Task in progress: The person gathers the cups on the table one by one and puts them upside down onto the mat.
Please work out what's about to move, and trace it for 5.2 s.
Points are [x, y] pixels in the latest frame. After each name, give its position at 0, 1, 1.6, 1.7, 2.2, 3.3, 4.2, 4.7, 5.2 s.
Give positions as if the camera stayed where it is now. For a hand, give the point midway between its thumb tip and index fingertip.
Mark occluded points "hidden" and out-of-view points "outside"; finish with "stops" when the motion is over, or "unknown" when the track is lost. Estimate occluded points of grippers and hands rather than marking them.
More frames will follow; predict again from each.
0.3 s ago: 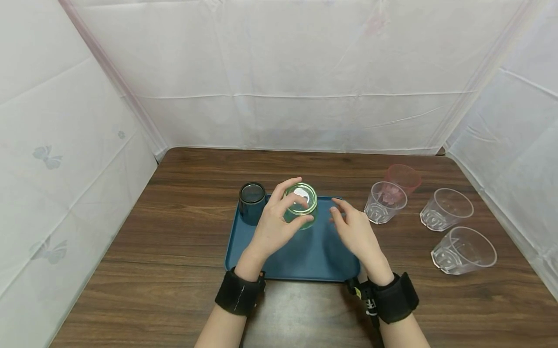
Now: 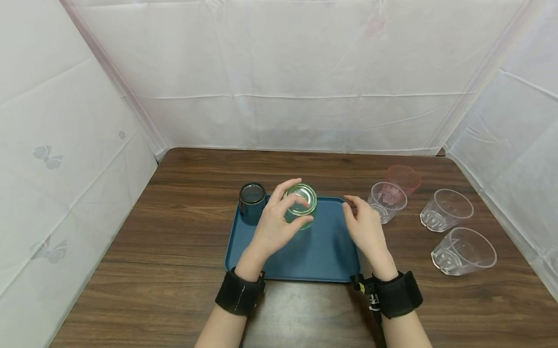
green translucent cup: [301, 205] [298, 208] [292, 212] [291, 213] [292, 216] [287, 221] stops
left hand: [304, 215] [295, 215] [288, 214] [288, 214] [289, 217] stops
right hand: [338, 200] [370, 196] [374, 196] [374, 196] [378, 197] [384, 195] [383, 197] [380, 199] [378, 200]

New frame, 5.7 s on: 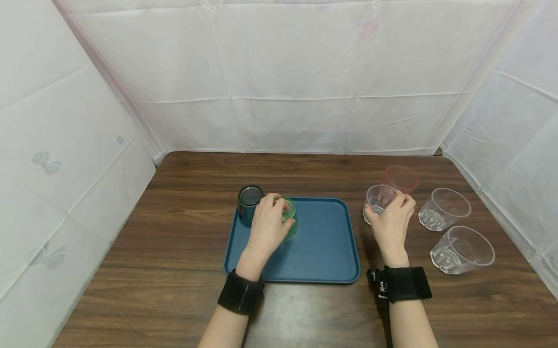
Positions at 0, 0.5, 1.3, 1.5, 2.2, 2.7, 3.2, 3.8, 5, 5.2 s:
small clear faceted cup: [380, 205] [380, 205] [379, 204] [379, 204] [378, 205] [378, 204] [377, 205] [380, 203] [371, 201] [369, 201]
left hand: [285, 217] [286, 216] [287, 213] [288, 213] [287, 213] [287, 213] [289, 210] [291, 207] [294, 206] unknown

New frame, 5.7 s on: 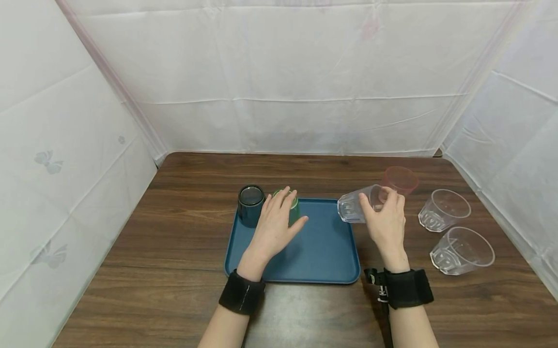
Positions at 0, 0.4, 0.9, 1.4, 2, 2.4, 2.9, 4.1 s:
small clear faceted cup: [361, 204] [357, 204] [352, 204] [346, 203] [341, 204] [339, 204] [335, 206] [333, 208]
left hand: [294, 205] [295, 205] [297, 205] [300, 206] [304, 208] [307, 208] stops
right hand: [366, 192] [363, 192] [362, 192] [358, 191] [355, 191] [354, 190] [349, 192] [345, 194]

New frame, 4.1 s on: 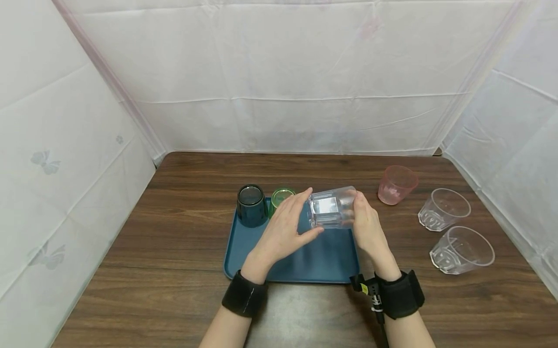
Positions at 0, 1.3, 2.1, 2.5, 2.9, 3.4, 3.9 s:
small clear faceted cup: [332, 208] [329, 208] [328, 209] [327, 210] [326, 211] [324, 213] [324, 216]
right hand: [345, 194] [341, 189] [339, 192] [338, 195] [338, 199] [336, 205] [343, 203]

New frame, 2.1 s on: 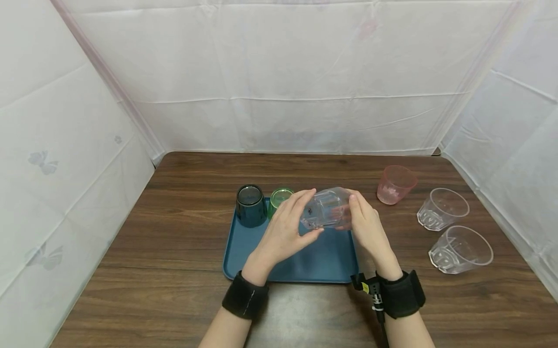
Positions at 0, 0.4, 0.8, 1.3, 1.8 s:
right hand: [338, 192] [337, 195] [337, 198] [335, 205] [342, 203]

